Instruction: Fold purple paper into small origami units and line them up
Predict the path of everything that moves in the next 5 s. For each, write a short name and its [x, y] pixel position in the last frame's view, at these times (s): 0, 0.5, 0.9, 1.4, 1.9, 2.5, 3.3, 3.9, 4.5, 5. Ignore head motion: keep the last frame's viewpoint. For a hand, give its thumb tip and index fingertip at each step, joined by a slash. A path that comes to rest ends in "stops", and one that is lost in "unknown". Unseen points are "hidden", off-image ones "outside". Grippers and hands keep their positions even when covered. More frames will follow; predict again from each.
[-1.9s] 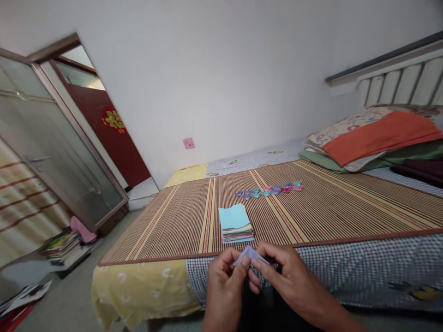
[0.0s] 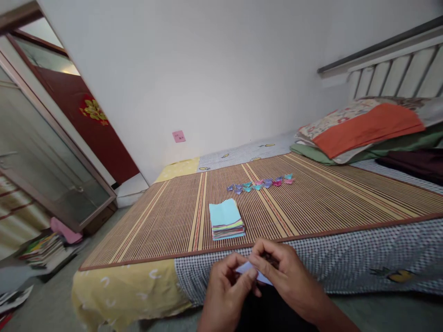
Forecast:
folded purple paper: [252, 271] [249, 257] [261, 271] [259, 262] [236, 255] [251, 261] [250, 252] [250, 259] [261, 265] [259, 271]
left hand: [256, 262]/[256, 274] [247, 248]/[249, 270] [253, 255]/[253, 278] [261, 264]/[257, 271] [240, 260]/[240, 256] [247, 264]/[245, 252] [251, 261]/[253, 258] [253, 255]/[257, 257] [255, 265]/[255, 256] [260, 275]/[259, 262]
right hand: [249, 251]/[256, 267] [252, 257]/[262, 284] [252, 249]/[261, 268] [258, 241]/[258, 258] [248, 260]/[250, 251] [262, 258]/[251, 256] [257, 254]/[257, 257] [257, 256]/[251, 254] [258, 248]/[261, 260] [256, 251]/[258, 262]

